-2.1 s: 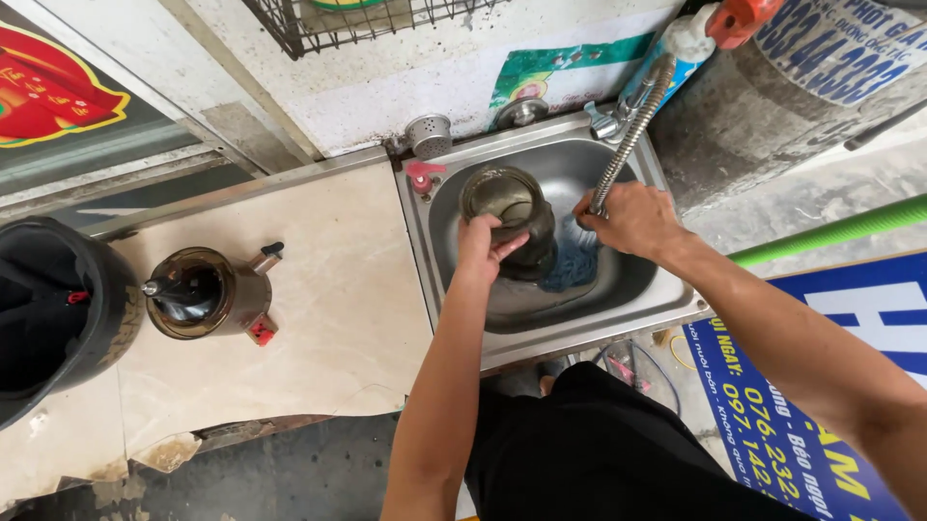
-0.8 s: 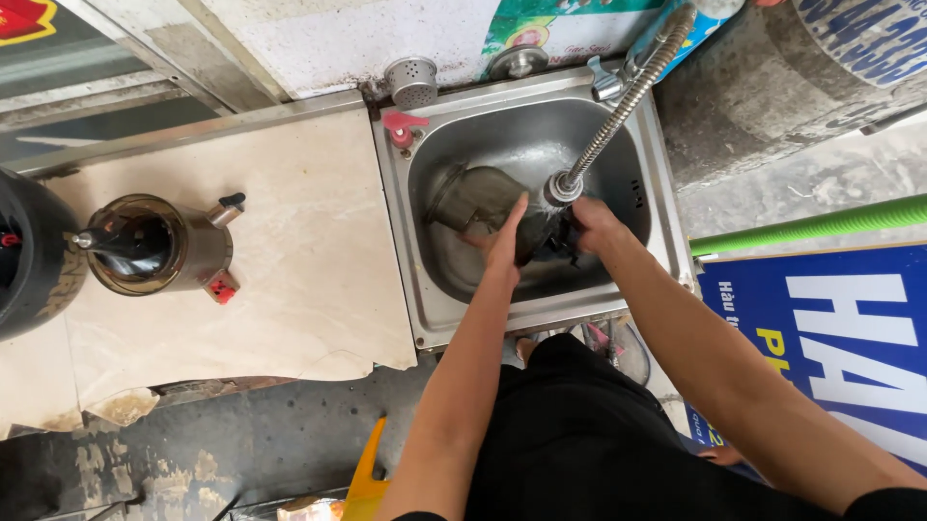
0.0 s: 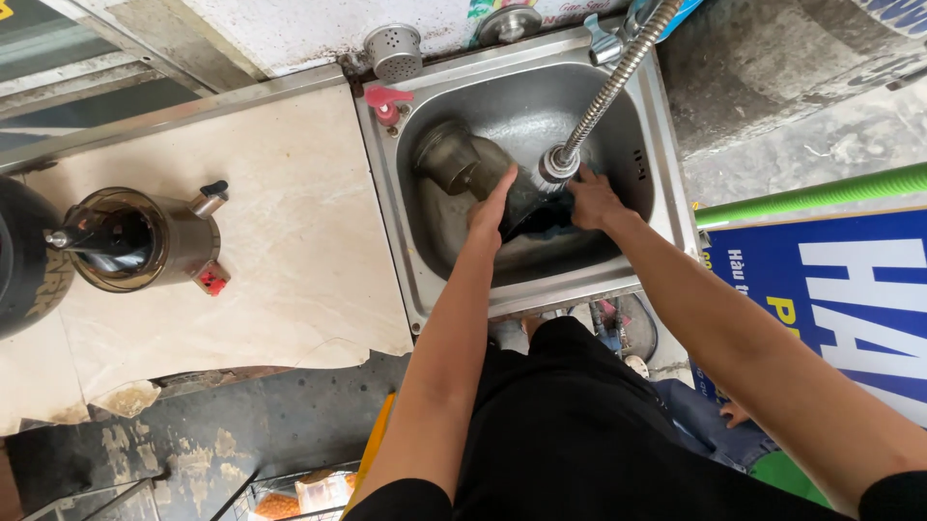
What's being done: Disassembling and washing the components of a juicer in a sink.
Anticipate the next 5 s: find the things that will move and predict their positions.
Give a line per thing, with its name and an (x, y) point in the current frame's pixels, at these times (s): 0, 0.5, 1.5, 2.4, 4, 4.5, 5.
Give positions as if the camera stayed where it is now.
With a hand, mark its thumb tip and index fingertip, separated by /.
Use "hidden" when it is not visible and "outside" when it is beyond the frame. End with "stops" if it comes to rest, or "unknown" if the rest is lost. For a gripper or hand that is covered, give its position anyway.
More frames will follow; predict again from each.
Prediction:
blue cloth: (558, 220) (552, 206) (525, 205) (527, 185) (550, 215) (548, 209) (509, 259)
left hand: (512, 170)/(498, 196) (510, 143)/(499, 186) (519, 154)/(484, 182) (513, 150)/(485, 177) (486, 163)/(500, 167) (480, 163)/(506, 178) (474, 167)/(504, 202)
right hand: (577, 212)/(563, 186) (563, 212)/(571, 202) (576, 211)/(574, 198) (528, 213)/(537, 211) (573, 216)/(569, 195) (573, 236)/(560, 219) (583, 217)/(581, 208)

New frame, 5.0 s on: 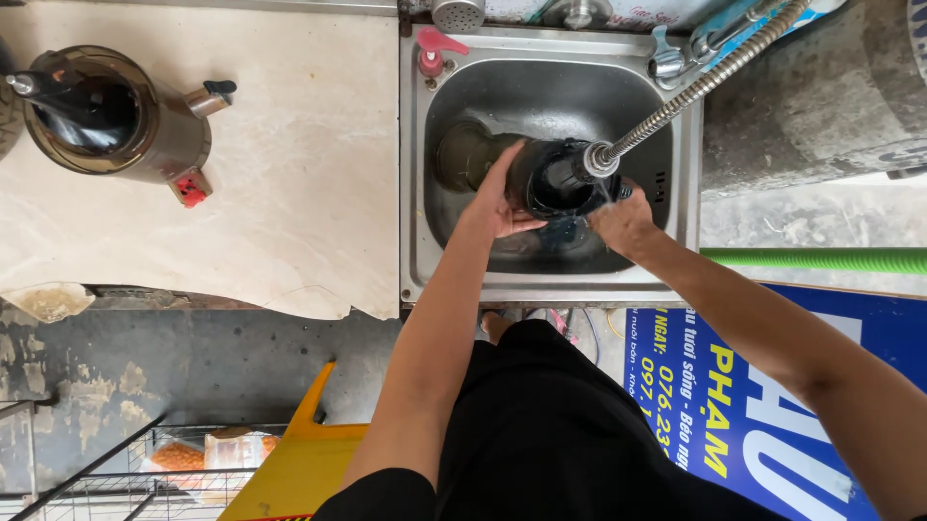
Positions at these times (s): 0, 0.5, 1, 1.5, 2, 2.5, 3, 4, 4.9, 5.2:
smoky juicer lid with feed chute and black rim: (533, 172) (523, 168) (521, 162) (520, 161) (517, 164) (524, 158) (520, 167) (538, 155) (530, 150) (527, 142)
flexible metal faucet hose with spray head: (656, 119) (656, 119) (656, 119) (651, 110) (642, 116) (659, 104) (691, 87) stops
blue cloth: (565, 236) (565, 236) (620, 192) (612, 193) stops
left hand: (520, 140)/(532, 185) (510, 120)/(510, 161) (517, 119)/(517, 163) (513, 120)/(520, 157) (513, 117)/(523, 159) (509, 119)/(516, 159) (495, 128)/(521, 161) (531, 178)/(491, 129) (526, 178)/(501, 132) (530, 182)/(503, 130)
right hand: (602, 223)/(602, 214) (560, 243)/(557, 242) (636, 195)/(627, 176) (572, 166)/(584, 123) (566, 239)/(563, 226) (571, 164)/(586, 129) (569, 167)/(590, 163) (563, 159)/(581, 147) (556, 170)/(576, 154) (603, 166)/(645, 129)

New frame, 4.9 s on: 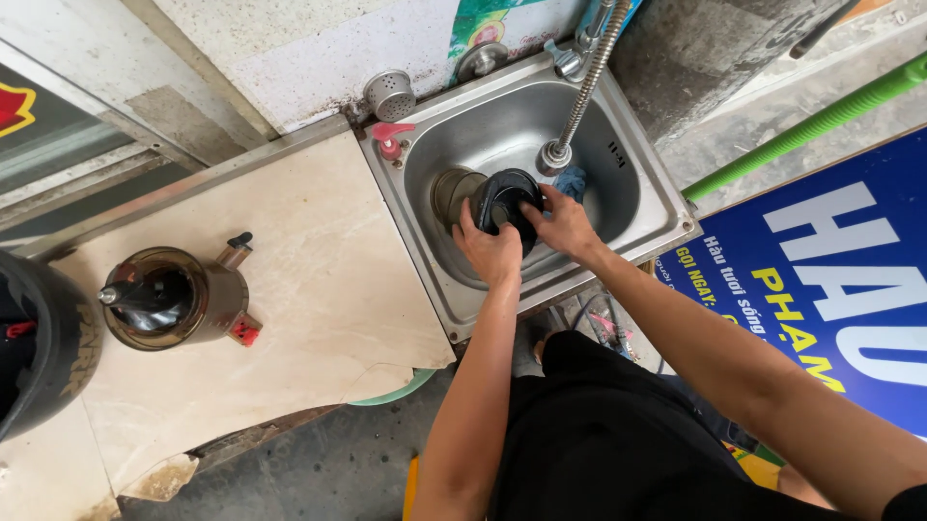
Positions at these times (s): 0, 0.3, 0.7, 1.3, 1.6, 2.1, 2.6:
smoky juicer lid with feed chute and black rim: (492, 203) (487, 197) (493, 196) (483, 202) (491, 198) (458, 236) outside
flexible metal faucet hose with spray head: (581, 103) (581, 103) (588, 108) (609, 104) (568, 86) (557, 123) (542, 139)
left hand: (500, 224)/(464, 199) (505, 226)/(464, 197) (525, 217)/(482, 195) (529, 229)/(471, 220) (532, 233)/(471, 223) (461, 287)/(488, 279) outside
right hand: (520, 208)/(530, 190) (554, 187)/(571, 147) (548, 173)/(543, 165) (557, 184)/(552, 174) (529, 159)/(522, 152) (546, 161)/(541, 153) (527, 154)/(525, 148)

